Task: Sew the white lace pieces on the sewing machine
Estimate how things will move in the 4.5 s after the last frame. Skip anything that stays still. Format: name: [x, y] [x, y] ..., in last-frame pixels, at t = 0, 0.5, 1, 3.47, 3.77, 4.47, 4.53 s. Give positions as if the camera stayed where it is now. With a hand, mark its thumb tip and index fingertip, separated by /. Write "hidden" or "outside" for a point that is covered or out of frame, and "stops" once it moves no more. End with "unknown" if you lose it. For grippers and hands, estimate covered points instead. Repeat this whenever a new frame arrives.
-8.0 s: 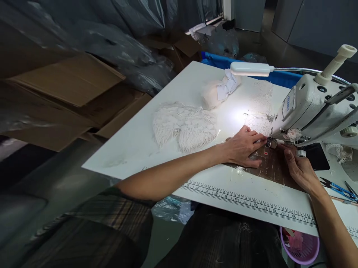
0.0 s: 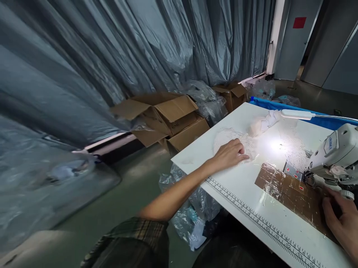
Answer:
white fringed lace piece: [247, 149] [256, 161] [288, 200] [295, 200] stops
left hand: [248, 156]/[241, 155] [266, 166]/[264, 169] [283, 183]/[282, 178] [290, 184]/[291, 182] stops
right hand: [322, 198]/[320, 187] [320, 197]/[311, 193] [311, 203]/[307, 187] [305, 182]/[307, 187] [306, 182]/[308, 186] [306, 182]/[305, 184] [306, 182]/[306, 183]

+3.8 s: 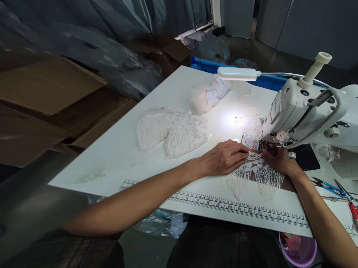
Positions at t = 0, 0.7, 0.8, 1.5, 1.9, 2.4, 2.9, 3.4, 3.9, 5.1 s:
white fringed lace piece: [253, 171] [254, 171] [254, 171] [257, 171] [259, 169] [255, 167] [244, 167] [242, 163] [241, 162] [239, 163]
left hand: [246, 160]/[249, 156] [246, 160]/[249, 156] [246, 160]/[249, 156] [246, 162]/[247, 161] [249, 170]/[251, 164] [252, 161]/[253, 152] [241, 161]/[243, 146] [239, 157]/[239, 141] [238, 156]/[238, 141] [236, 150]/[236, 139]

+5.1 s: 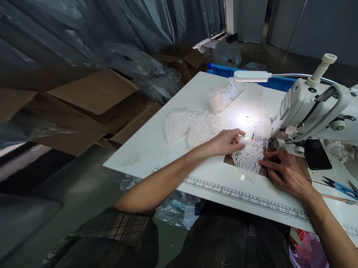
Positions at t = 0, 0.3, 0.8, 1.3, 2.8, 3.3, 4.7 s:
white fringed lace piece: [248, 158] [248, 158] [252, 161] [256, 159] [260, 157] [262, 154] [265, 146]
left hand: [246, 146]/[246, 137] [244, 147]/[246, 135] [258, 159]/[260, 153] [264, 153]/[267, 147] [264, 157]/[265, 152] [266, 155]/[266, 145] [265, 157]/[262, 156]
right hand: [267, 168]/[257, 162] [267, 168]/[257, 162] [268, 168]/[257, 161] [271, 163]/[261, 157] [273, 162]/[264, 157] [272, 159]/[266, 150] [278, 159]/[272, 152]

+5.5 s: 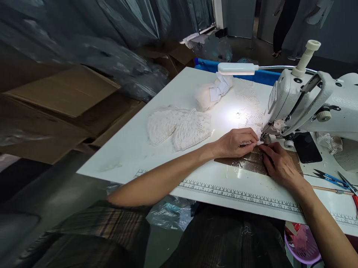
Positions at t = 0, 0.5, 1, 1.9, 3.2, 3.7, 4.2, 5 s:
white fringed lace piece: [255, 143] [256, 144] [257, 143] [257, 143] [256, 138] [256, 133] [254, 129] [253, 123]
left hand: [256, 144]/[257, 147] [256, 140]/[255, 143] [254, 151]/[252, 153] [256, 152]/[254, 153] [252, 160]/[253, 156] [252, 159]/[255, 151] [253, 158]/[257, 147] [255, 155]/[259, 140]
right hand: [264, 155]/[258, 145] [266, 156]/[258, 146] [265, 161]/[254, 157] [265, 162]/[253, 159] [267, 157]/[258, 149] [267, 156]/[258, 146] [267, 154]/[260, 145] [272, 148]/[271, 146]

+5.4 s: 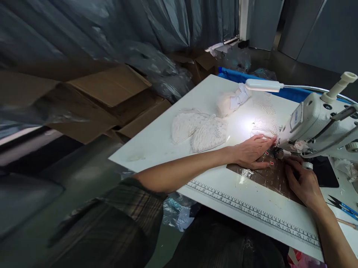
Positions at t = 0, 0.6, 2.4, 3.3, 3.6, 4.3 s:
white fringed lace piece: hidden [209, 131] [263, 179] [246, 186] stops
white fringed lace piece: hidden hidden [192, 147] [192, 147] [190, 157] [184, 157]
left hand: [271, 165]/[281, 141] [229, 140]/[221, 136] [255, 158]/[256, 149] [203, 131]/[207, 130] [202, 132]/[205, 132] [198, 135]/[201, 141]
right hand: [287, 167]/[283, 160] [283, 172]/[279, 163] [280, 171]/[281, 166] [223, 152]/[218, 144] [208, 133]/[209, 131] [210, 136]/[206, 133]

